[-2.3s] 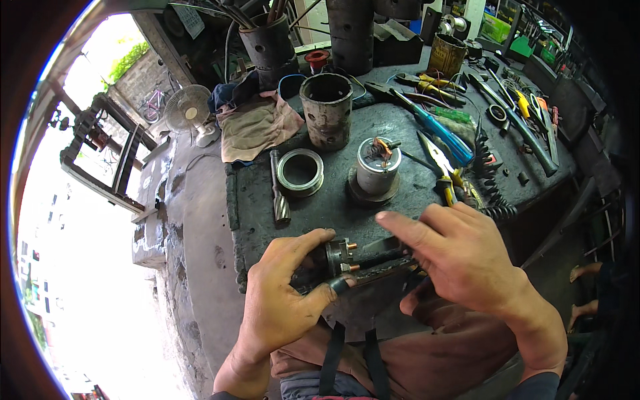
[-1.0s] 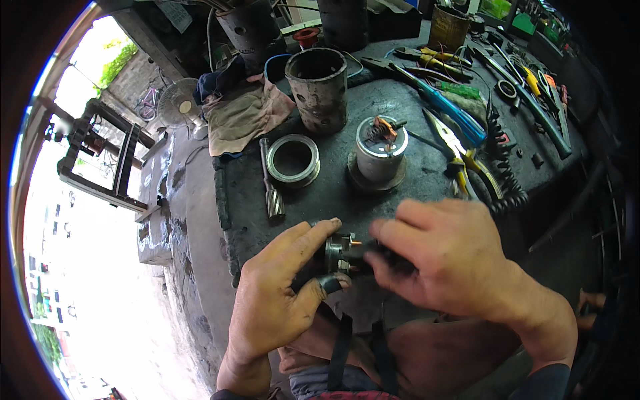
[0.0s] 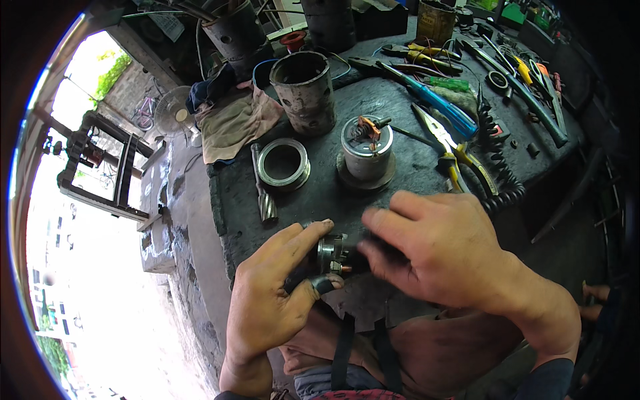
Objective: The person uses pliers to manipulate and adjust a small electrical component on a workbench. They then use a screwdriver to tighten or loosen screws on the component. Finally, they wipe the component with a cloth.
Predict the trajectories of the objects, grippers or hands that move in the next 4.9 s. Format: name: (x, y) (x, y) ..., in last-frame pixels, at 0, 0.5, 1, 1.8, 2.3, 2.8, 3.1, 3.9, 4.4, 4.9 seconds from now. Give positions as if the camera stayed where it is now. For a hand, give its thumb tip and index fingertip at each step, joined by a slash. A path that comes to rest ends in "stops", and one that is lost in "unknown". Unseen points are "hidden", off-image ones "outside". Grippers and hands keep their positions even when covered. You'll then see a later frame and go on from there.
black solenoid cap with copper terminals: (332, 255) (333, 254) (333, 255) (334, 258) (331, 257) (330, 253) (329, 252) (323, 268) (305, 273) (322, 289)
dark flat metal scraper blade: (372, 252) (376, 258) (376, 254) (379, 242) (375, 256) (378, 246) (378, 248) (367, 220) (393, 243) (391, 255)
left hand: (323, 280)/(324, 225) (319, 281)/(325, 224) (319, 280)/(327, 222) (322, 281)/(324, 228) (323, 282)/(324, 227) (327, 284)/(321, 223) (330, 283)/(318, 221) (320, 293)/(310, 225) (305, 316)/(311, 228) (276, 277)/(332, 250)
right hand: (372, 249)/(393, 240) (371, 251)/(397, 247) (371, 261)/(403, 249) (362, 242)/(400, 241) (363, 255)/(398, 253) (366, 253)/(400, 248) (368, 250)/(401, 248) (366, 235)/(389, 219) (400, 268)/(390, 228) (404, 262)/(382, 233)

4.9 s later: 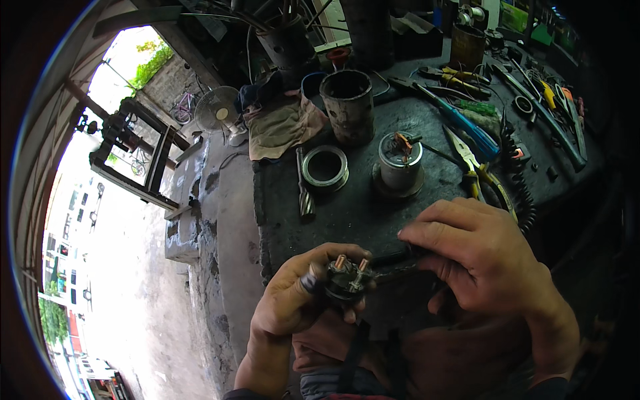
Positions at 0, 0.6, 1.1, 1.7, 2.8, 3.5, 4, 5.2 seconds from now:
dark flat metal scraper blade: (412, 255) (390, 275) (392, 274) (393, 269) (383, 277) (377, 283) stops
left hand: (310, 261)/(361, 248) (333, 244)/(363, 250) (334, 242)/(365, 257) (332, 241)/(364, 256) (319, 240)/(357, 251) (311, 239)/(353, 250) (313, 239)/(353, 249) (313, 244)/(353, 252)
right hand: (424, 263)/(407, 233) (408, 284)/(393, 265) (411, 284)/(394, 260) (410, 273)/(398, 251) (402, 284)/(386, 260) (396, 286)/(380, 268) (394, 284)/(383, 272) (398, 290)/(389, 271)

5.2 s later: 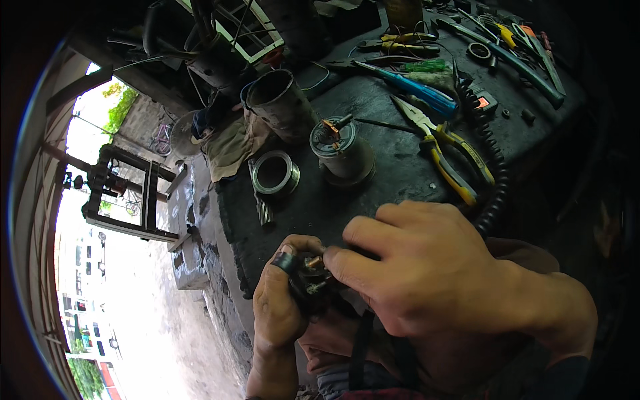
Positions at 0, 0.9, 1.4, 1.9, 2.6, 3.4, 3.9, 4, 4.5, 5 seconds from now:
dark flat metal scraper blade: (335, 280) (350, 268) (354, 274) (350, 273) (365, 263) (353, 269) stops
left hand: (269, 249)/(318, 247) (277, 235)/(318, 242) (279, 233)/(321, 244) (281, 236)/(324, 244) (288, 279)/(321, 250) (314, 298)/(314, 233) (314, 291)/(313, 232) (313, 288)/(318, 235) (312, 289)/(314, 233) (318, 292)/(310, 230)
right hand: (363, 281)/(345, 264) (378, 277)/(379, 261) (384, 276)/(386, 261) (380, 282)/(384, 269) (399, 280)/(381, 258) (389, 288)/(367, 261) (387, 283)/(363, 254) stops

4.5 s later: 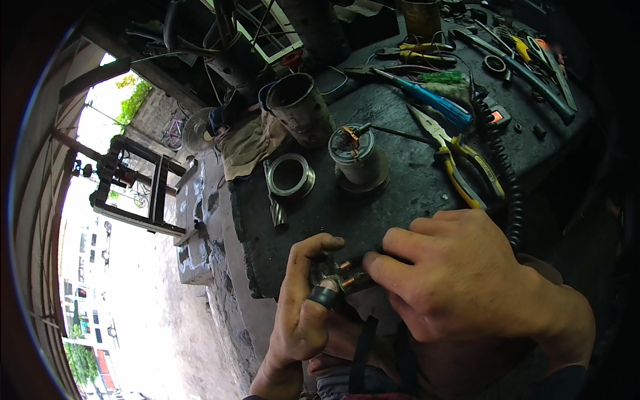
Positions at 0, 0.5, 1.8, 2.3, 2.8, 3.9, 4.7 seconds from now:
dark flat metal scraper blade: (363, 277) (362, 276) (368, 275) (358, 280) (353, 284) (374, 274) (375, 271)
left hand: (325, 295)/(328, 239) (330, 298)/(323, 237) (300, 277)/(326, 243) (278, 251)/(325, 257) (288, 247)/(332, 260) (346, 312)/(304, 248) (360, 306)/(311, 258)
right hand: (398, 291)/(375, 263) (401, 290)/(379, 264) (407, 290)/(388, 265) (391, 287)/(368, 267) (385, 293)/(360, 269) (398, 300)/(390, 267) (399, 288)/(386, 259)

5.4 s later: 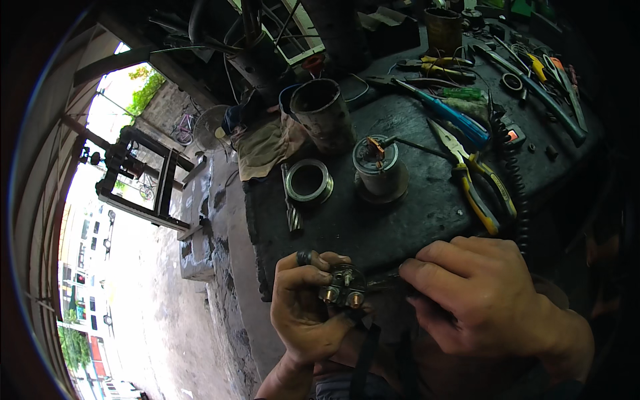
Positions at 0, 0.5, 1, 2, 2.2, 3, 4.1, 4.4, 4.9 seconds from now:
black solenoid cap with copper terminals: (344, 287) (352, 287) (348, 293) (353, 287) (357, 291) (352, 293) (349, 285) stops
dark flat metal scraper blade: (392, 279) (385, 282) (381, 286) (394, 282) (393, 284) (385, 280) (387, 281) (389, 282) (396, 279)
left hand: (373, 308)/(326, 276) (374, 306)/(325, 275) (368, 302)/(321, 282) (375, 312)/(333, 259) (374, 307)/(339, 267) (359, 305)/(354, 265) (366, 304)/(326, 263) (368, 302)/(330, 261) (374, 305)/(340, 259)
right hand: (416, 304)/(412, 272) (406, 301)/(397, 271) (409, 308)/(392, 275) (418, 298)/(404, 272) (413, 299)/(401, 273) (421, 296)/(402, 271) (416, 306)/(401, 282) (418, 304)/(402, 279) (425, 301)/(412, 279)

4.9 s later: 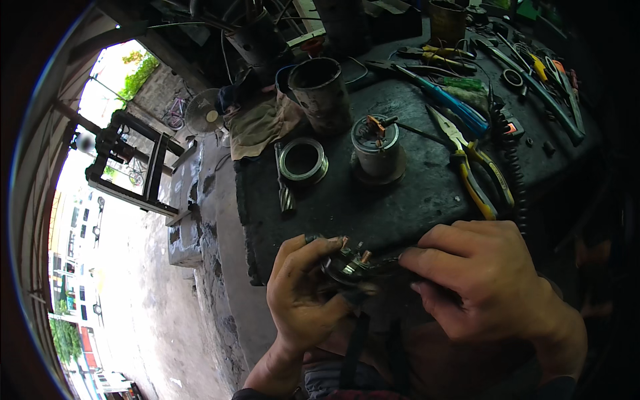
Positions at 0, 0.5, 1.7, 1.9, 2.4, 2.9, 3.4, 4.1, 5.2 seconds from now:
black solenoid cap with copper terminals: (346, 266) (341, 267) (353, 262) (353, 262) (347, 271) (348, 265) (352, 266) (346, 276) (317, 262)
dark flat metal scraper blade: (393, 263) (382, 268) (387, 263) (388, 266) (397, 259) (395, 262) (399, 261) (396, 262) (460, 219)
left hand: (369, 291)/(334, 242) (365, 298)/(329, 243) (369, 282)/(348, 246) (368, 283)/(337, 243) (363, 305)/(324, 250) (337, 297)/(331, 240) (327, 296)/(341, 237) (312, 287)/(337, 238) (323, 293)/(309, 230)
right hand: (422, 287)/(410, 263) (412, 294)/(396, 267) (416, 290)/(399, 263) (414, 289)/(404, 263) (422, 280)/(410, 256) (426, 284)/(411, 262) (431, 282)/(418, 262) (426, 287)/(415, 261) (461, 233)/(472, 212)

